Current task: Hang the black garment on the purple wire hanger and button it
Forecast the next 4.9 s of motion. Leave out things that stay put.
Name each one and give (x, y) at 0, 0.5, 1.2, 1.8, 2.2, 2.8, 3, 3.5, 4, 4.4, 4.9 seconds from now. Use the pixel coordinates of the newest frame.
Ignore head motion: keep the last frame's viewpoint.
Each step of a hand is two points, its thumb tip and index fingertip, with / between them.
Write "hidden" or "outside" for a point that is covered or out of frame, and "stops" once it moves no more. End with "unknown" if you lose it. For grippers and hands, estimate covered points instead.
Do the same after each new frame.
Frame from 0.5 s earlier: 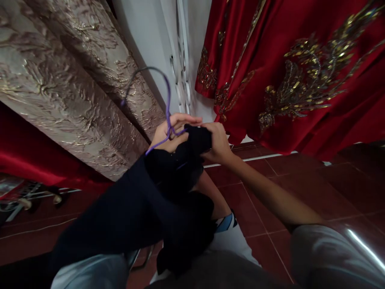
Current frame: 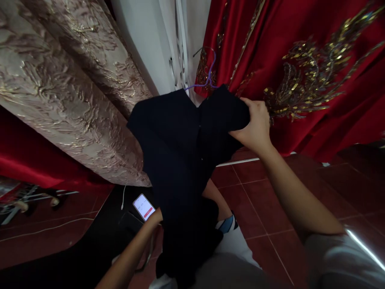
black garment: (180, 169) (196, 173) (198, 177) (196, 170) (201, 170) (203, 167) (201, 166) (203, 171) (203, 173) (206, 178) (202, 206)
purple wire hanger: (208, 90) (192, 82) (192, 99) stops
right hand: (229, 127)/(241, 100) (227, 112)/(231, 79) (230, 128)/(231, 90) (197, 170)/(198, 173) (204, 167)/(203, 179) (201, 169)/(201, 179) (197, 171)/(198, 180) (202, 90)/(201, 108) (197, 127)/(203, 136) (194, 148)/(198, 156) (213, 156)/(210, 150)

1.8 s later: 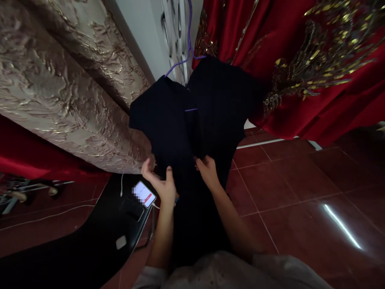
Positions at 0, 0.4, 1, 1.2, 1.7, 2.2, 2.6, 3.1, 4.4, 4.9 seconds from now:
black garment: (194, 157) (200, 156) (201, 153) (200, 152) (202, 156) (202, 159) (205, 164) (202, 192) (194, 168) (201, 157)
left hand: (170, 166)/(152, 158) (197, 163)/(202, 160) (192, 163)/(196, 165) (188, 163)/(195, 165) (194, 156)/(199, 155) (173, 75)/(171, 82) (161, 123)/(161, 129) (215, 135)/(218, 136) (147, 98)/(141, 89) (146, 89)/(141, 80)
right hand: (195, 156)/(196, 160) (204, 152)/(201, 165) (200, 155)/(200, 166) (196, 157)/(196, 167) (204, 56)/(201, 82) (195, 108)/(203, 118) (192, 133)/(196, 141) (213, 140)/(210, 134) (215, 104)/(220, 112) (255, 78)/(257, 83)

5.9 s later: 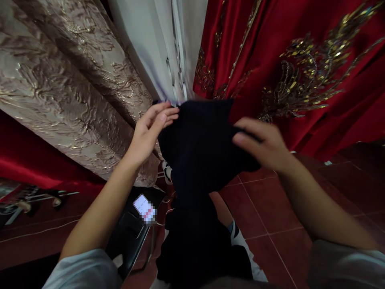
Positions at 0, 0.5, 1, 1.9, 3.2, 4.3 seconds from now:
black garment: (192, 177) (192, 198) (192, 161) (200, 165) (201, 167) (195, 187)
purple wire hanger: (171, 103) (178, 157) (167, 83) (169, 105) stops
left hand: (167, 114)/(174, 106) (165, 166)/(180, 158) (159, 150)/(162, 136) (194, 177)/(188, 180) (199, 168)/(197, 164) unknown
right hand: (229, 139)/(232, 139) (218, 139)/(215, 132) (244, 70)/(237, 79) (200, 170)/(199, 171) (195, 114)/(195, 123) (203, 166)/(203, 170)

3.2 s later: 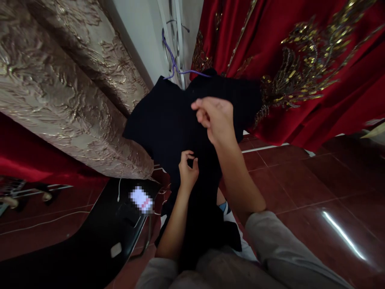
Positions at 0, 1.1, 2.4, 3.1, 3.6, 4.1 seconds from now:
black garment: (199, 157) (193, 176) (187, 183) (184, 179) (195, 159) (191, 159)
purple wire hanger: (179, 80) (179, 80) (179, 80) (182, 91) (178, 82) (175, 80)
right hand: (194, 101)/(194, 111) (201, 156)/(201, 160) (204, 99)/(197, 107) (204, 112)/(215, 121) (252, 74)/(251, 87) (244, 82)/(226, 93)

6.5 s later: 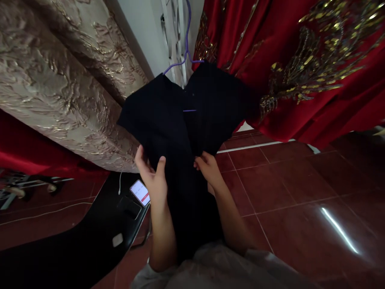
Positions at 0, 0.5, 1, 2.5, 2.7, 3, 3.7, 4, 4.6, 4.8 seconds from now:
black garment: (188, 161) (189, 153) (190, 154) (192, 161) (190, 166) (185, 177) (186, 186) stops
purple wire hanger: (188, 79) (188, 79) (188, 79) (188, 79) (188, 79) (188, 79) (160, 79) (155, 69) (179, 79) (179, 79)
left hand: (164, 158)/(147, 146) (192, 161)/(193, 157) (187, 160)/(189, 154) unknown
right hand: (193, 156)/(195, 160) (191, 156)/(197, 163) (190, 159)/(192, 164) (179, 138)/(185, 144) (192, 142)/(195, 149) (183, 148)/(189, 132) (188, 131)/(201, 135) (174, 116)/(172, 117) (181, 106)/(177, 99) (183, 103)/(178, 103)

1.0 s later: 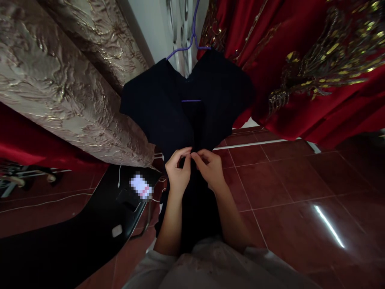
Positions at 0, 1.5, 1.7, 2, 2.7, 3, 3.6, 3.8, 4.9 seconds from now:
black garment: (192, 149) (194, 156) (192, 161) (187, 173) (187, 182) (186, 183) (184, 181) (186, 180) (192, 165)
purple wire hanger: (192, 68) (192, 68) (192, 68) (192, 68) (165, 61) (158, 52) (184, 66) (184, 66) (211, 62)
right hand: (192, 154)/(193, 159) (181, 131)/(188, 138) (195, 136)/(198, 144) (185, 142)/(192, 126) (193, 124)/(207, 129) (177, 108)/(174, 109) (185, 97)/(181, 89) (187, 93)/(181, 94) (237, 101)/(240, 73)

